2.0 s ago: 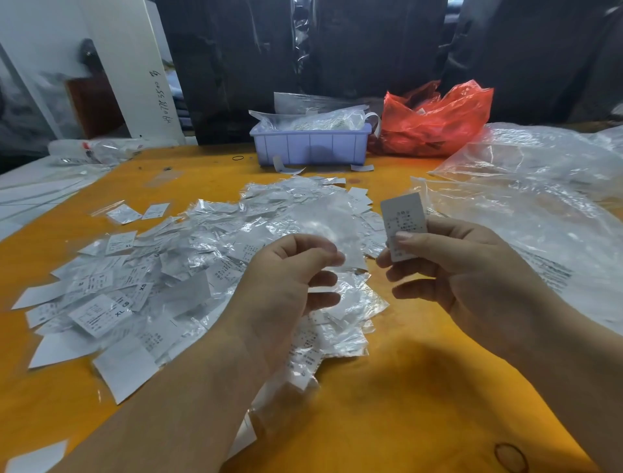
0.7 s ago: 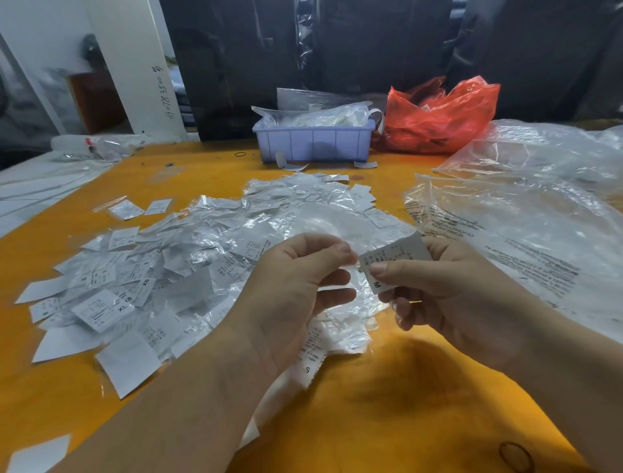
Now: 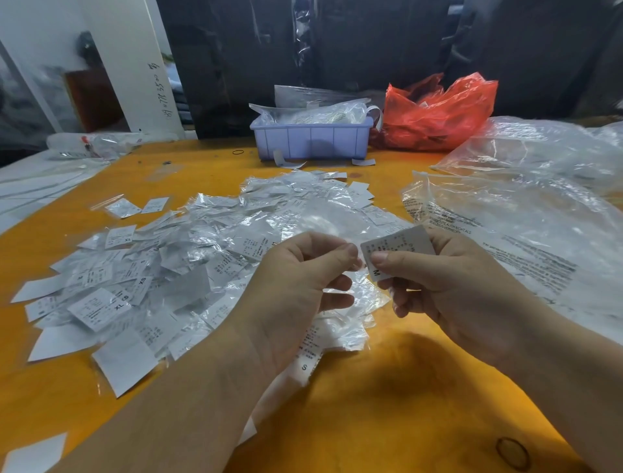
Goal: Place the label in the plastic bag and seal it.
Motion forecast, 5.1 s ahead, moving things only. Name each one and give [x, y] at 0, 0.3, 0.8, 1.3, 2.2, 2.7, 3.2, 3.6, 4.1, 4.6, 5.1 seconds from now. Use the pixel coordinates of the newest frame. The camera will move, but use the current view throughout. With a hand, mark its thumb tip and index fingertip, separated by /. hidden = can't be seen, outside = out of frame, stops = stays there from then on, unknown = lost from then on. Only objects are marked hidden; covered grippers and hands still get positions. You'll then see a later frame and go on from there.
white printed size label: [397, 253] [400, 250] [401, 247] [396, 251] [396, 258] [401, 256] [398, 251] [397, 243] [377, 247] [356, 249] [348, 246]
small clear plastic bag: [329, 234] [330, 235] [330, 238] [332, 236] [331, 236] [329, 237] [332, 250] [333, 254] [334, 250] stops
left hand: [361, 250]/[357, 253] [361, 250]/[360, 253] [364, 248]/[364, 259] [369, 249]/[370, 262] [364, 237]/[360, 267] [362, 236]/[361, 267] [384, 248]/[377, 271] [382, 260]/[379, 279] [375, 257]/[375, 263] [372, 256]/[373, 257] [379, 260]/[376, 262]
right hand: [370, 262]/[367, 262] [370, 256]/[368, 258] [374, 252]/[371, 256] [374, 261]/[363, 259] [367, 271]/[367, 273] [373, 266]/[372, 268] [372, 255]/[365, 261] [380, 242]/[368, 248] [383, 238]/[385, 250] [385, 248]/[384, 252] [380, 253]/[370, 254]

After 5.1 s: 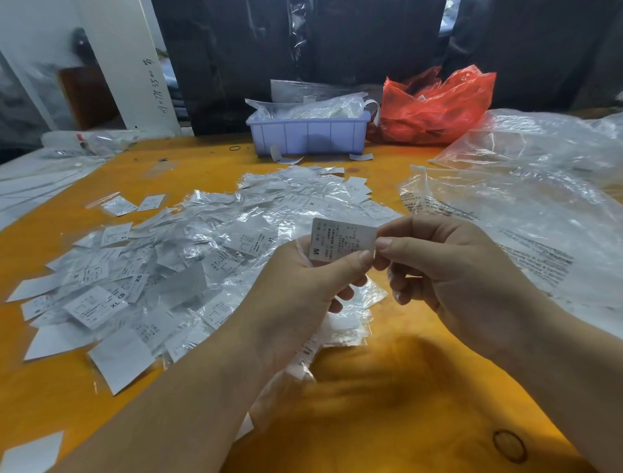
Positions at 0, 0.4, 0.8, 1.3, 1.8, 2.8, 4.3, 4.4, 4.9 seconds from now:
small clear plastic bag: [333, 244] [332, 242] [330, 244] [339, 242] [343, 240] [347, 250] stops
bunch of loose white labels: hidden hidden hidden hidden hidden hidden [416, 281] [416, 280] [405, 289]
left hand: [374, 254]/[372, 256] [372, 251]/[362, 248] [375, 249]/[369, 258] [385, 252]/[374, 253] [360, 252]/[368, 247] [334, 274]/[321, 233] [346, 284]/[337, 246] [345, 284]/[336, 247] [343, 279]/[336, 245]
right hand: [376, 248]/[366, 249] [375, 249]/[369, 254] [370, 253]/[362, 255] [374, 248]/[366, 250] [382, 246]/[366, 248] [374, 285]/[397, 243] [433, 267]/[416, 251] [439, 268]/[425, 252] [416, 293]/[407, 275]

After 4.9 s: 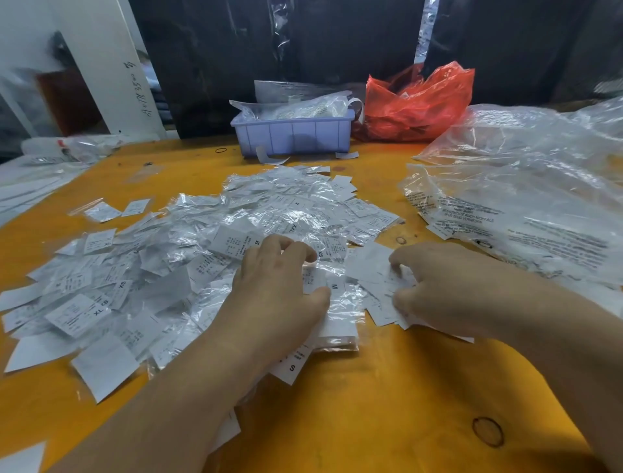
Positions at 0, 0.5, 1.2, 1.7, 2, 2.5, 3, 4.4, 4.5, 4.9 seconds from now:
bunch of loose white labels: [387, 285] [401, 304] [428, 294] stops
white printed size label: hidden [387, 263] [362, 266] [269, 377] [254, 401] [274, 354] [265, 367] [314, 300] [323, 281] [355, 250]
left hand: [327, 277]/[320, 244] [312, 245]/[317, 231] [279, 331]/[278, 305] [295, 232]/[289, 245] [287, 210]/[292, 233] [304, 230]/[297, 247] [302, 226]/[298, 246] [274, 280]/[274, 270] [291, 269]/[290, 262] [306, 269]/[321, 263]
right hand: [399, 288]/[391, 270] [372, 277]/[378, 253] [350, 272]/[342, 275] [266, 383]/[257, 376] [250, 402]/[240, 386] [272, 357]/[262, 346] [262, 370]/[251, 355] [299, 307]/[292, 307] [305, 288]/[301, 290] [343, 249]/[345, 265]

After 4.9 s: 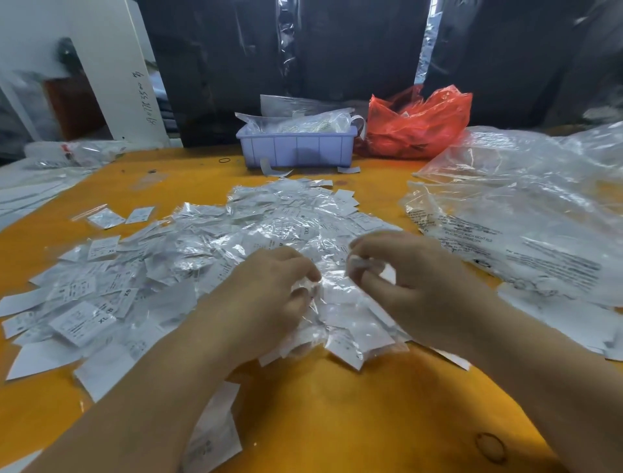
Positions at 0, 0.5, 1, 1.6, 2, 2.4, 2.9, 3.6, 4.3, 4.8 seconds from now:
white printed size label: [362, 265] [400, 266] [422, 256] [436, 242] [445, 232] [442, 232] [437, 232] [392, 255] [381, 260] [381, 261]
small clear plastic bag: hidden hidden hidden hidden hidden [381, 322] [365, 317] [327, 245] [331, 262] [327, 258]
left hand: [312, 282]/[326, 276] [378, 311]/[384, 270] [386, 316]/[400, 281] [407, 333]/[405, 295] [396, 318]/[389, 290] [382, 314]/[379, 315] [356, 305]/[366, 306] [311, 255]/[331, 272] [342, 263]/[344, 267] [333, 253]/[339, 256]
right hand: [350, 264]/[352, 279] [387, 264]/[402, 288] [419, 258]/[426, 280] [437, 270]/[427, 279] [450, 228]/[443, 251] [462, 264]/[463, 276] [447, 233]/[451, 253] [380, 269]/[366, 264] [363, 272]/[358, 255] [366, 273]/[361, 256]

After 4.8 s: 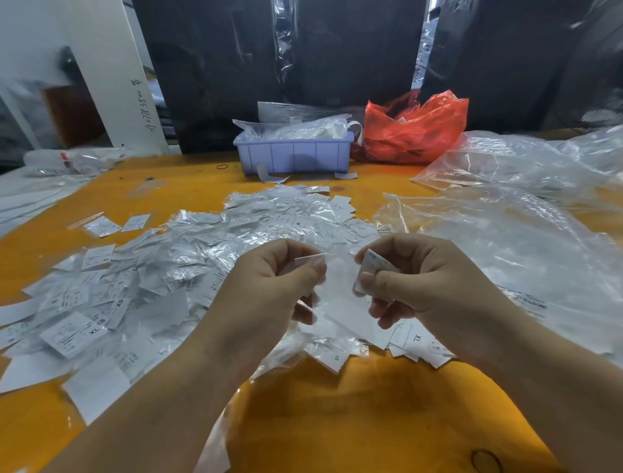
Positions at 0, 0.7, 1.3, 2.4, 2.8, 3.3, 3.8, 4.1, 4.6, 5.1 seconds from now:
white printed size label: [374, 271] [360, 301] [378, 279] [374, 270] [364, 257] [367, 252] [357, 301] [361, 298] [358, 291] [367, 284]
small clear plastic bag: [319, 268] [308, 245] [293, 247] [314, 243] [309, 244] [300, 232] [299, 224] [314, 231] [316, 234] [319, 238]
left hand: [325, 262]/[331, 266] [307, 245]/[310, 254] [300, 256]/[289, 220] [327, 257]/[334, 267] [311, 237]/[313, 257] [311, 239]/[315, 249] [316, 237]/[318, 248] [329, 241]/[334, 261] [336, 256]/[341, 262] [346, 267]/[344, 272]
right hand: [359, 283]/[354, 265] [358, 285]/[336, 287] [375, 271]/[353, 266] [354, 268]/[353, 263] [363, 268]/[359, 250] [378, 277]/[360, 234] [351, 304]/[345, 306] [354, 284]/[355, 302] [361, 279]/[344, 293] [363, 266]/[343, 276]

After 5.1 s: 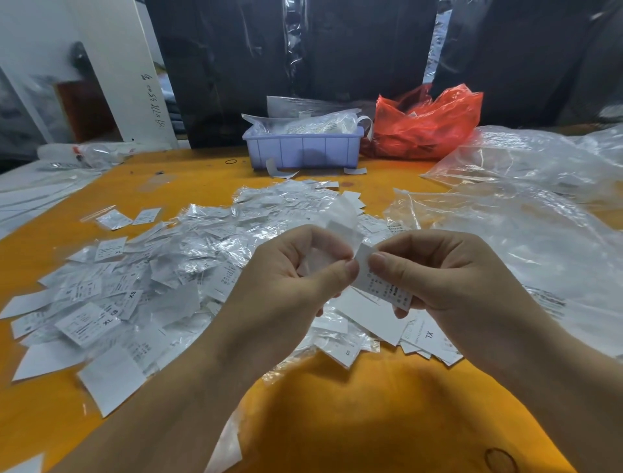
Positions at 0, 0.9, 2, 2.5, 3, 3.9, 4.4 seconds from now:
white printed size label: [382, 279] [380, 278] [378, 250] [387, 240] [387, 238] [392, 241] [388, 246]
small clear plastic bag: [333, 232] [333, 237] [317, 227] [315, 236] [324, 244] [327, 245] [326, 238]
left hand: [360, 262]/[357, 266] [352, 252]/[367, 265] [345, 247]/[355, 257] [347, 243]/[351, 255] [364, 260]/[362, 266] [369, 265]/[360, 271] [362, 251]/[371, 266]
right hand: [378, 260]/[356, 270] [364, 252]/[358, 267] [377, 264]/[373, 269] [380, 257]/[363, 250] [380, 256]/[359, 243] [381, 266]/[366, 249] [375, 268]/[362, 254]

